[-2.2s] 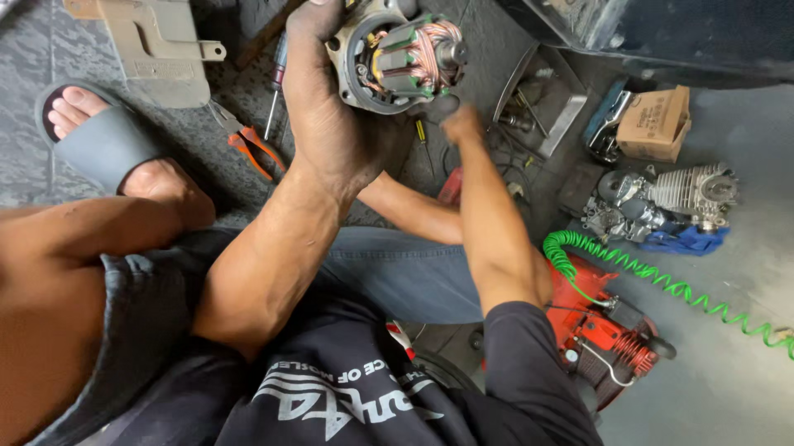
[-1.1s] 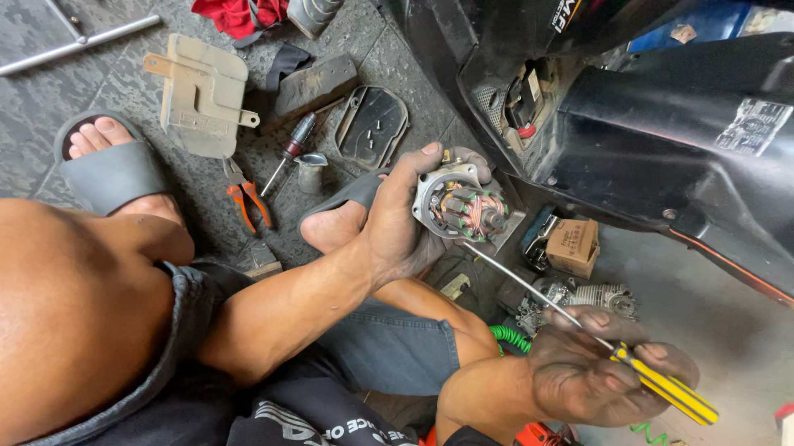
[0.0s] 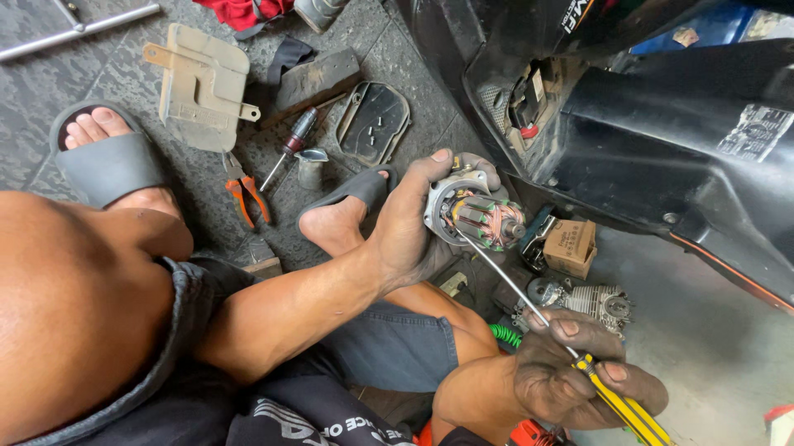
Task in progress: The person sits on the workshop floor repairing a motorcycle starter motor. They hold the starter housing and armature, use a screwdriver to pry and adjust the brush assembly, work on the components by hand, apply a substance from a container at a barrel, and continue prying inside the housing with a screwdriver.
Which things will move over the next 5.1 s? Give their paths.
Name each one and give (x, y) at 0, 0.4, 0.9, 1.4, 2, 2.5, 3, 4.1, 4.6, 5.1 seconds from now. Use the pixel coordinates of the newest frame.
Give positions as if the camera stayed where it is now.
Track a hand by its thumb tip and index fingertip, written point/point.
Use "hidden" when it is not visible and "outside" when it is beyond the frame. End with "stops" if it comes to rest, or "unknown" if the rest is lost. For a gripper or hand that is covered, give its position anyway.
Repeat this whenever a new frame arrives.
starter motor housing with copper-wound armature: (471, 214) (477, 223) (481, 226) (481, 233) (479, 237) (479, 229) (485, 241) (488, 242) (487, 240) (484, 258)
yellow-handled screwdriver: (576, 357) (572, 355) (555, 369) (531, 384) (550, 383) (557, 389) (533, 381) (546, 383) (560, 390) (557, 388)
left hand: (445, 150)/(488, 176) (447, 163)/(491, 188) (445, 167)/(489, 182) (445, 173)/(491, 185) (449, 176)/(493, 195) (446, 171)/(488, 186) (453, 186)/(493, 198) (456, 192)/(499, 198) (455, 193)/(496, 193) (465, 209)/(500, 210)
right hand: (587, 381)/(616, 366) (585, 375)/(615, 358) (564, 394)/(598, 382) (532, 403)/(561, 378) (563, 406)/(583, 381) (559, 428)/(607, 410) (533, 400)/(566, 392) (553, 409)/(591, 395) (573, 417)/(605, 405) (572, 408)/(595, 407)

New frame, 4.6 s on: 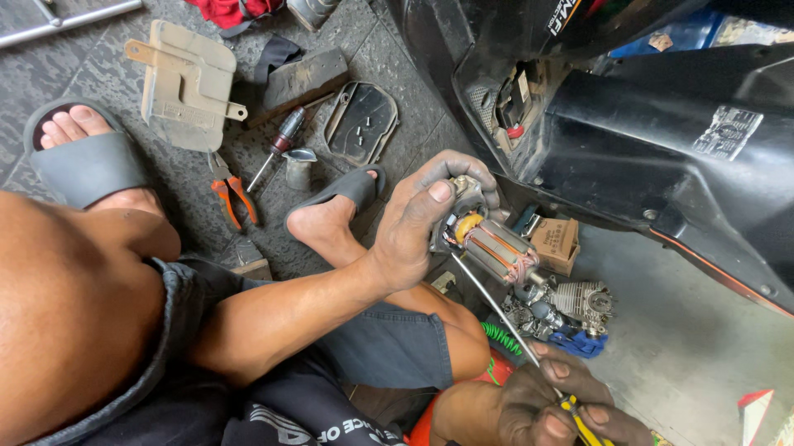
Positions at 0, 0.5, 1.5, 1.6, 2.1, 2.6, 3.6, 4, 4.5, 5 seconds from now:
starter motor housing with copper-wound armature: (479, 235) (475, 255) (475, 252) (477, 261) (470, 250) (472, 240) (469, 240) (473, 254) (466, 246) (449, 293)
yellow-handled screwdriver: (556, 391) (554, 390) (531, 390) (538, 391) (498, 397) (552, 413) (523, 384) (525, 405) (518, 427) (588, 415)
left hand: (444, 185)/(487, 185) (455, 202)/(491, 203) (450, 197)/(485, 202) (458, 208)/(491, 211) (436, 193)/(479, 201) (428, 181)/(472, 190) (424, 185)/(468, 187) (433, 216)/(473, 203) (422, 194)/(469, 191) (440, 233)/(493, 249)
right hand: (570, 420)/(603, 406) (570, 411)/(594, 408) (532, 402)/(556, 405) (543, 403)/(566, 403) (496, 420)/(518, 413) (558, 440)/(586, 429) (527, 399)/(553, 395) (527, 431)/(556, 417) (526, 432)/(556, 421) (606, 439)/(626, 427)

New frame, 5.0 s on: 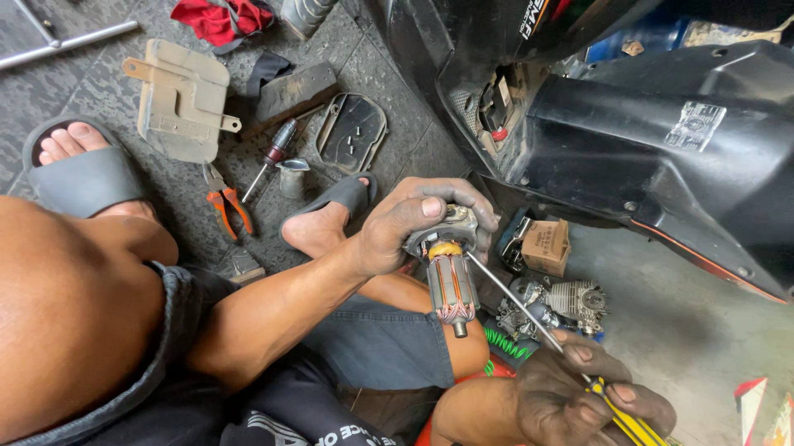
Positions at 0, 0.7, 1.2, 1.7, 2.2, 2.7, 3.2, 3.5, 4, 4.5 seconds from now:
starter motor housing with copper-wound armature: (448, 263) (461, 253) (462, 266) stops
yellow-handled screwdriver: (586, 378) (579, 338) (580, 346) (558, 338) (526, 311) (552, 321) (550, 333) (573, 349) (573, 358) (568, 361)
left hand: (437, 203)/(487, 222) (453, 193)/(494, 217) (458, 205)/(497, 232) (450, 200)/(495, 230) (446, 203)/(492, 222) (454, 203)/(495, 228) (455, 199)/(498, 228) stops
right hand: (604, 397)/(622, 386) (599, 356)/(614, 344) (592, 363)/(615, 351) (576, 357)/(582, 344) (550, 330)/(542, 313) (570, 341)/(569, 324) (573, 351)/(575, 333) (599, 375)/(600, 356) (592, 378)/(610, 367) (581, 381)/(605, 372)

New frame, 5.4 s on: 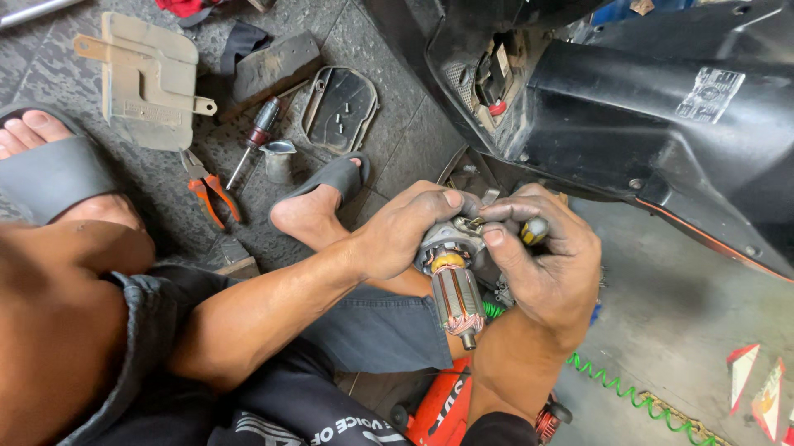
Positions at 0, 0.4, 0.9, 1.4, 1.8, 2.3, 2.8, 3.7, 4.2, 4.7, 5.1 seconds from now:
starter motor housing with copper-wound armature: (452, 275) (456, 271) (461, 265) (456, 245) (464, 244) (464, 237) (461, 236) (448, 238) (434, 228) (429, 216) (457, 208)
yellow-handled screwdriver: (531, 232) (528, 228) (530, 219) (640, 278) (617, 360) (586, 342) (573, 349) (557, 363) (590, 378) (577, 361) (539, 275)
left hand: (450, 196)/(478, 224) (473, 269)/(468, 214) (463, 198)/(484, 223) (456, 173)/(493, 215) (460, 173)/(493, 213) (455, 166)/(485, 208) (455, 168)/(485, 209) (443, 164)/(486, 203) (426, 157)/(483, 200) (425, 154)/(479, 191) (423, 155)/(468, 171)
right hand: (489, 232)/(493, 214) (492, 226)/(497, 220) (499, 220)/(499, 207) (720, 346)/(682, 275) (660, 406)/(662, 368) (621, 401)/(618, 358) (577, 378)/(599, 364) (579, 406)/(577, 376) (585, 402)/(599, 374) (592, 390)/(616, 353) (479, 270)/(538, 214)

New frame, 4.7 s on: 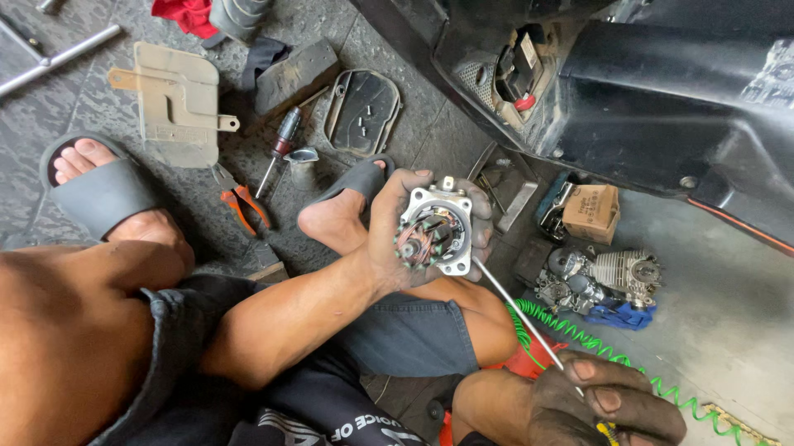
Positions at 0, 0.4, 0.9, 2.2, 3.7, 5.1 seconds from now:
starter motor housing with copper-wound armature: (429, 235) (461, 224) (479, 245) (481, 285) (484, 311) (489, 270)
yellow-handled screwdriver: (583, 396) (545, 299) (530, 295) (531, 337) (538, 377) (549, 320)
left hand: (425, 171)/(481, 209) (424, 171)/(473, 186) (443, 214)/(476, 188) (442, 298)/(489, 241) (420, 281)/(481, 254) (474, 201)/(501, 244)
right hand: (597, 431)/(628, 391) (481, 292)/(547, 232) (472, 276)/(512, 237) (466, 288)/(525, 314) (484, 347)/(543, 319) (488, 304)/(532, 252)

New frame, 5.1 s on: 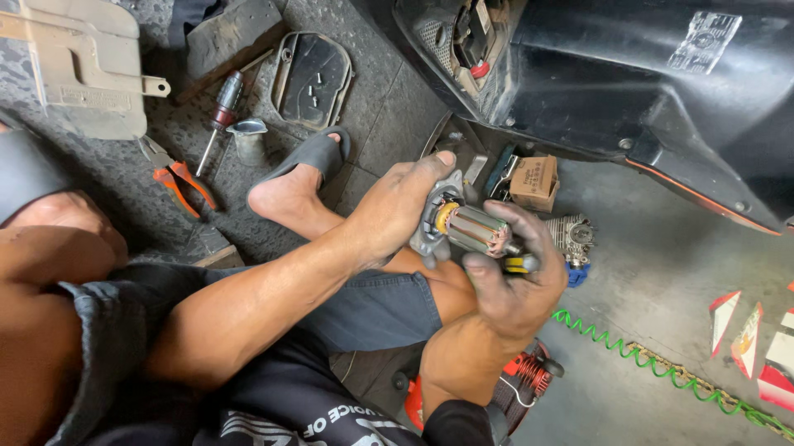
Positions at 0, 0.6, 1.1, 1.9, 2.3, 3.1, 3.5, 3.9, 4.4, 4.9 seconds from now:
starter motor housing with copper-wound armature: (459, 223) (447, 214) (436, 186) (447, 189) (450, 205) (444, 203) (447, 202) (432, 202) (431, 200) (414, 198)
yellow-handled screwdriver: (519, 264) (520, 259) (597, 290) (512, 256) (517, 220) (518, 220) (511, 216) (498, 220) (500, 219) (489, 220)
left hand: (441, 155)/(468, 199) (425, 147)/(463, 177) (413, 143)/(466, 182) (418, 151)/(476, 185) (423, 151)/(473, 188) (421, 156)/(470, 183) (423, 155)/(461, 173) (412, 165)/(438, 159) (411, 164)/(427, 164) (388, 146)/(390, 150)
right hand: (462, 252)/(499, 202) (458, 241)/(497, 195) (613, 284)/(587, 261) (508, 258)/(504, 242) (472, 237)/(498, 162) (460, 222)/(487, 164) (459, 227)/(493, 165) (434, 202)/(475, 164) (449, 183)/(477, 163) (423, 192)/(466, 155)

